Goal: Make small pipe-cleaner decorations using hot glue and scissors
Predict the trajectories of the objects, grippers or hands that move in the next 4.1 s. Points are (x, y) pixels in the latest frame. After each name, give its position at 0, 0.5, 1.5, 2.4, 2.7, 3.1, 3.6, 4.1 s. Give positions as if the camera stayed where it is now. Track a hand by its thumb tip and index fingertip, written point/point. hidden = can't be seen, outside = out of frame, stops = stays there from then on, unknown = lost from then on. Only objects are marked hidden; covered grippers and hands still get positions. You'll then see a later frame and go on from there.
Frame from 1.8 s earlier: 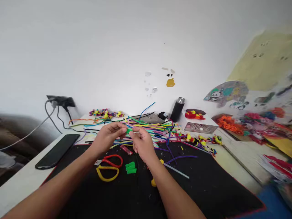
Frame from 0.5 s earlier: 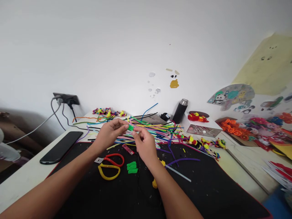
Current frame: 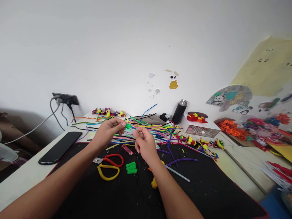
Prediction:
left hand: (127, 123)/(125, 126) (130, 126)/(128, 129) (128, 124)/(124, 126) (128, 124)/(125, 128) (128, 124)/(126, 127) (128, 124)/(125, 128) (127, 123)/(124, 127) (129, 126)/(129, 131)
right hand: (134, 130)/(136, 135) (140, 126)/(142, 138) (131, 132)/(134, 139) (132, 131)/(135, 138) (126, 136)/(131, 148) (99, 169)/(105, 163) (133, 129)/(133, 137) (134, 129)/(134, 131)

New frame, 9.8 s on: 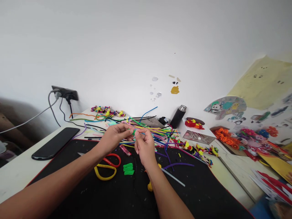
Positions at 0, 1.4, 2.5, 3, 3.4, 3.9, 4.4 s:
left hand: (137, 133)/(134, 132) (135, 130)/(131, 128) (132, 124)/(130, 127) (116, 112)/(111, 119) (126, 120)/(119, 127) (132, 130)/(132, 128) (133, 129)/(130, 130)

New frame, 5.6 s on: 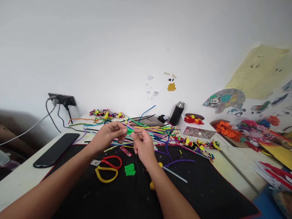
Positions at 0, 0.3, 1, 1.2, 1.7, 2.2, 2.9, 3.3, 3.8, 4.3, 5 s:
left hand: (129, 130)/(125, 132) (129, 130)/(125, 132) (130, 133)/(127, 130) (130, 133)/(127, 129) stops

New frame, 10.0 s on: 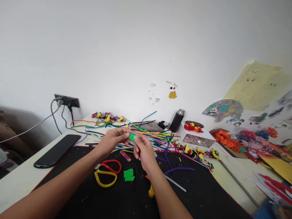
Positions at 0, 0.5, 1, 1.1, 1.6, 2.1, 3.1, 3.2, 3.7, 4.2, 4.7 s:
left hand: (131, 135)/(131, 134) (131, 135)/(131, 133) (131, 135)/(132, 133) (131, 135)/(132, 133) (130, 135)/(131, 132) (130, 134)/(132, 131) (130, 141)/(132, 135) (129, 141)/(132, 135) (128, 135)/(128, 135) (131, 136)/(130, 137) (132, 143)/(131, 140)
right hand: (136, 136)/(135, 141) (135, 137)/(134, 140) (132, 138)/(133, 139) (132, 138)/(132, 139) (131, 139)/(131, 134) (128, 143)/(129, 135) (126, 144)/(129, 132) (126, 144)/(128, 132) (137, 135)/(135, 134) (135, 136)/(133, 137) (133, 138)/(132, 139)

